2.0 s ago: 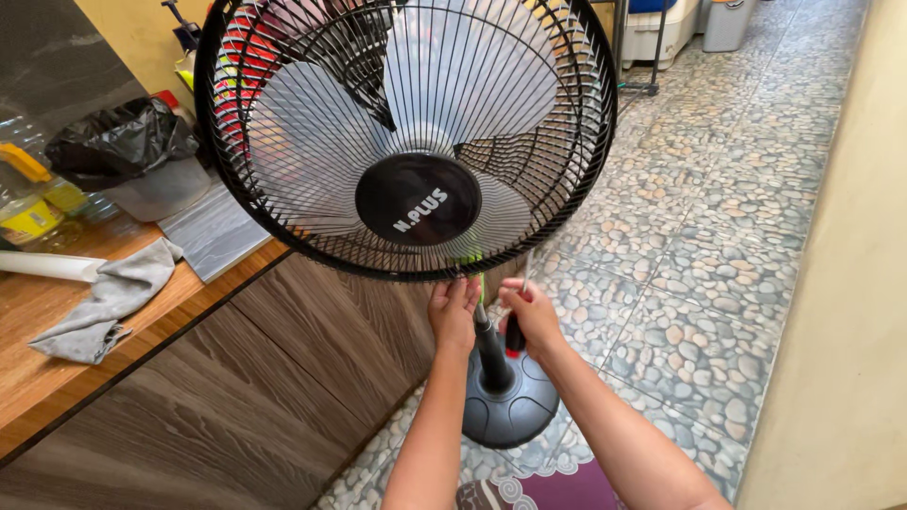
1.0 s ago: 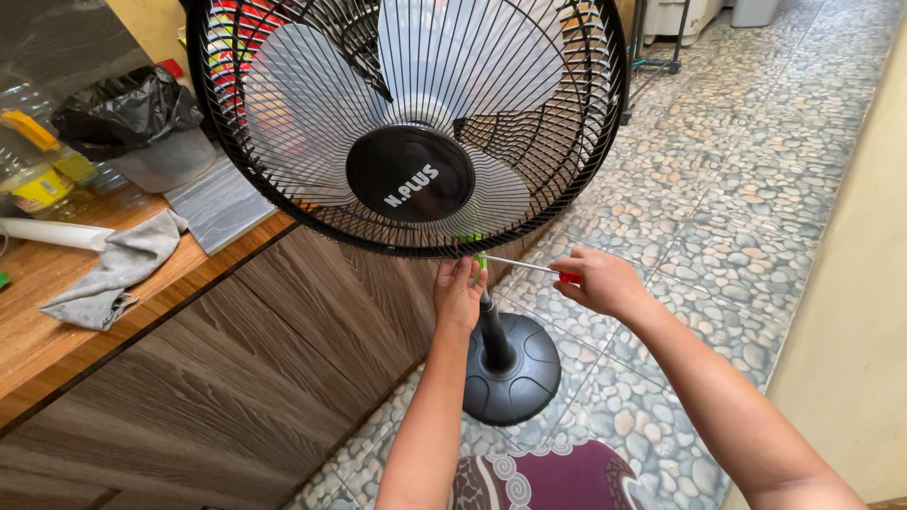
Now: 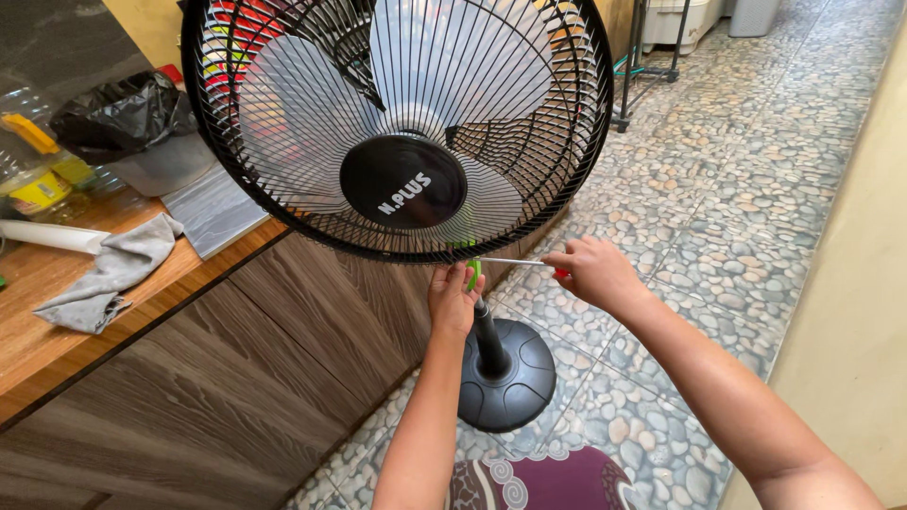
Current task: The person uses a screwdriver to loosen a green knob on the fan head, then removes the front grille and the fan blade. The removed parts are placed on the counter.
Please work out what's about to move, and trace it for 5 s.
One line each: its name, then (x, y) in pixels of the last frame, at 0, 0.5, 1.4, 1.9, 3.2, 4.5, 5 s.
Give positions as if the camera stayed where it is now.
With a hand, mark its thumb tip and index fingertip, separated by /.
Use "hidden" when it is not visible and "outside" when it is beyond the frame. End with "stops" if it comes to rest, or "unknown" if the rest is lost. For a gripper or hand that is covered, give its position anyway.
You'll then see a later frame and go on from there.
red and black screwdriver: (547, 264) (535, 257) (535, 258) (546, 263) (548, 257) (549, 258) (534, 308)
right hand: (557, 276)/(545, 261) (555, 269)/(537, 248) (556, 266)/(543, 255) (549, 275)/(552, 257) (562, 260)/(561, 253) (568, 262)/(537, 249) (516, 291)/(514, 287)

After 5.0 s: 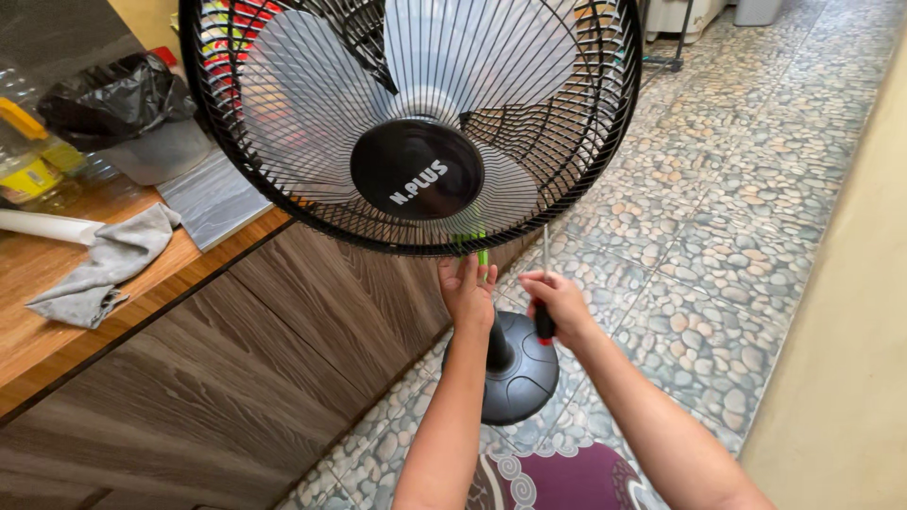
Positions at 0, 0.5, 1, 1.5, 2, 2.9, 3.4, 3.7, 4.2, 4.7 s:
red and black screwdriver: (544, 300) (490, 288) (497, 288) (497, 289) (493, 290) (498, 302) (469, 320) (440, 318) (297, 200) (257, 136)
black pedestal fan: (424, 112) (428, 113) (431, 110) (437, 107) (442, 107) (438, 110) (473, 94) stops
left hand: (472, 256)/(455, 249) (459, 260)/(460, 257) (459, 260)/(459, 257) (457, 258)/(464, 256) (465, 259)/(474, 256) (466, 257)/(466, 254) (459, 253)/(460, 249) (413, 283)/(420, 291) (268, 197)/(274, 190) (155, 115)/(167, 113)
right hand: (526, 283)/(523, 278) (479, 257)/(476, 257) (493, 252)/(491, 252) (499, 255)/(496, 254) (502, 255)/(498, 257) (503, 269)/(502, 270) (458, 298)/(456, 306) (424, 297)/(416, 305) (266, 173)/(263, 179) (246, 142)/(249, 120)

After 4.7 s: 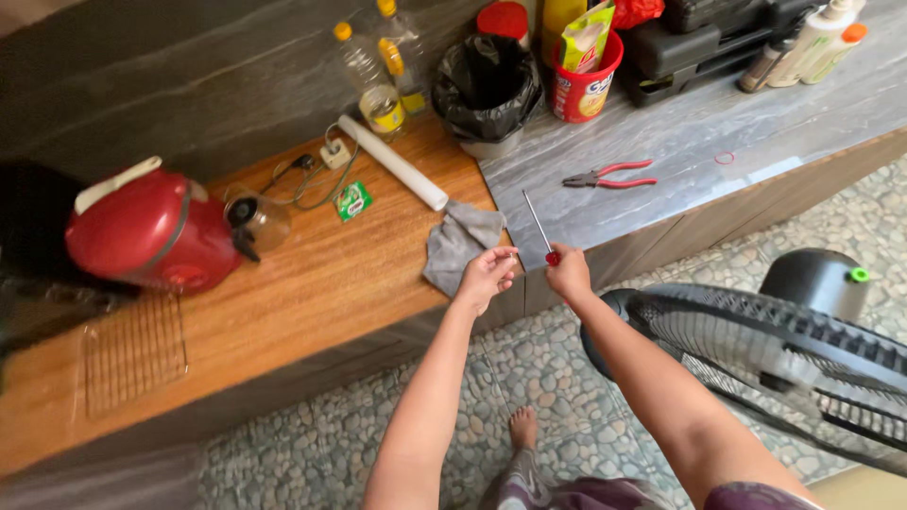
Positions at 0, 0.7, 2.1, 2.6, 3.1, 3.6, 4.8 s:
black pedestal fan: (794, 347) (794, 347) outside outside outside outside (906, 407)
left hand: (511, 263)/(513, 254) (508, 271)/(505, 267) (810, 394)/(819, 377) (802, 396)/(813, 381) (846, 407)/(826, 384) outside outside
right hand: (549, 267)/(551, 243) (543, 286)/(554, 246) outside outside outside outside outside

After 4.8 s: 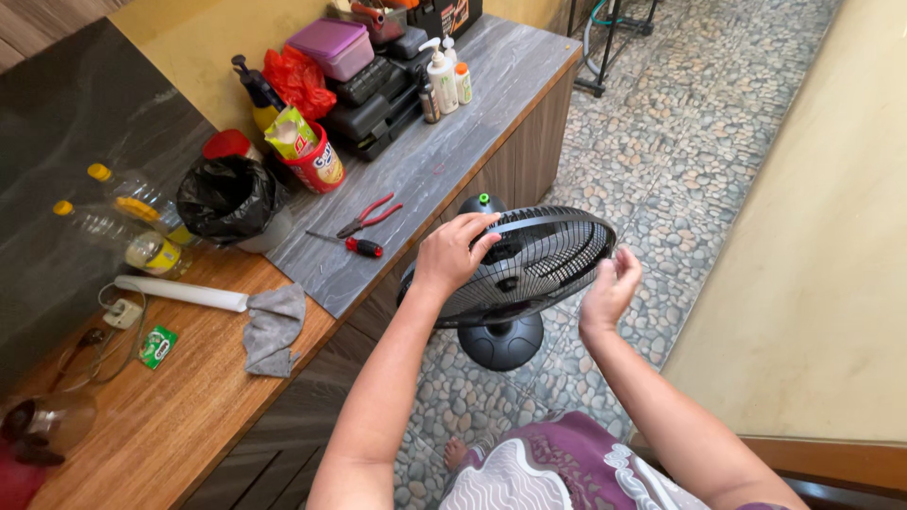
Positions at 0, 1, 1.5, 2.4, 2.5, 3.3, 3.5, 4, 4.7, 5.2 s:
black pedestal fan: (500, 258) (512, 256) (490, 254) (482, 252) (484, 251) (482, 251) (481, 250) (490, 253) stops
left hand: (499, 236)/(496, 217) (544, 242)/(526, 209) (578, 243)/(573, 222) (588, 287)/(593, 269) (595, 291)/(598, 270) (593, 290)/(584, 287) (594, 286)/(585, 285) (602, 286)/(593, 287) (600, 292)/(590, 291) (597, 294)/(590, 292)
right hand: (605, 260)/(617, 250) (611, 264)/(609, 252) (601, 268)/(596, 261) (602, 263)/(596, 260) (602, 263)/(597, 259) (599, 264)/(594, 260) (598, 269)/(595, 263) (607, 281)/(611, 274) stops

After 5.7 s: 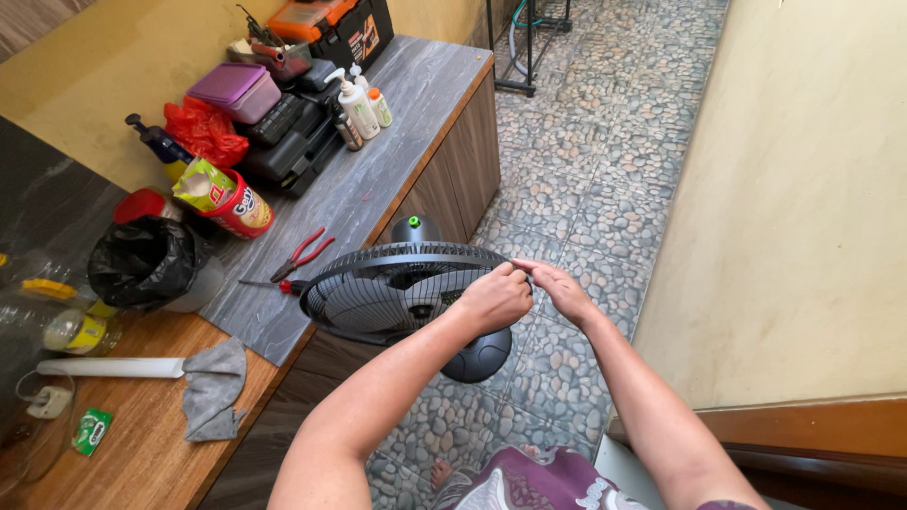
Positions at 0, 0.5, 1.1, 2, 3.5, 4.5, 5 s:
round wire front fan grille with N.PLUS badge: (402, 329) (402, 329) (402, 329) (402, 329) (441, 337) (426, 339) (442, 349)
left hand: (521, 303)/(512, 305) (523, 307)/(515, 309) (522, 307)/(511, 309) (518, 310)/(509, 308) (504, 270)/(493, 264) (436, 251)/(439, 238) (340, 283)/(344, 267)
right hand: (534, 275)/(521, 264) (519, 261)/(510, 256) (521, 273)/(510, 264) (525, 304)/(524, 291) (526, 301)/(517, 286) (515, 284)/(506, 266) (536, 285)/(516, 281)

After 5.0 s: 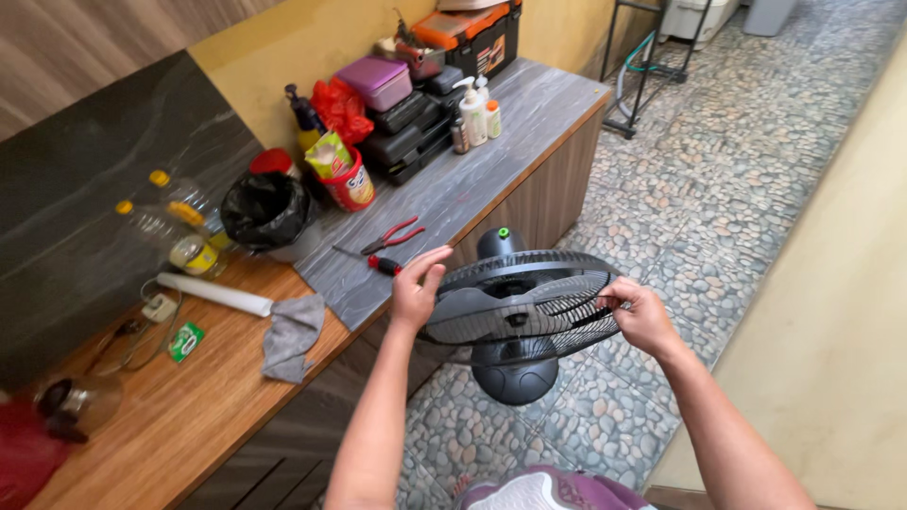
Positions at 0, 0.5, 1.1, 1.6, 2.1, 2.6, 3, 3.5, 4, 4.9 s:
round wire front fan grille with N.PLUS badge: (520, 350) (519, 365) (500, 385) (507, 339) (454, 363) (297, 382) (235, 378) (216, 353) stops
left hand: (440, 266)/(445, 253) (407, 333)/(421, 328) (419, 340)/(430, 333) (432, 324)/(439, 327) (380, 362)/(406, 354) (260, 468)/(277, 452) (222, 490)/(235, 467) (227, 450)/(236, 436) (330, 385)/(337, 388) (428, 294)/(430, 291)
right hand: (620, 313)/(601, 304) (626, 358)/(615, 357) (593, 401)/(567, 383) (551, 309)/(567, 318) (569, 299)/(564, 318) (377, 315)/(376, 301) (330, 343)/(334, 332) (365, 355)/(363, 351) (407, 364)/(404, 359) (527, 306)/(505, 317)

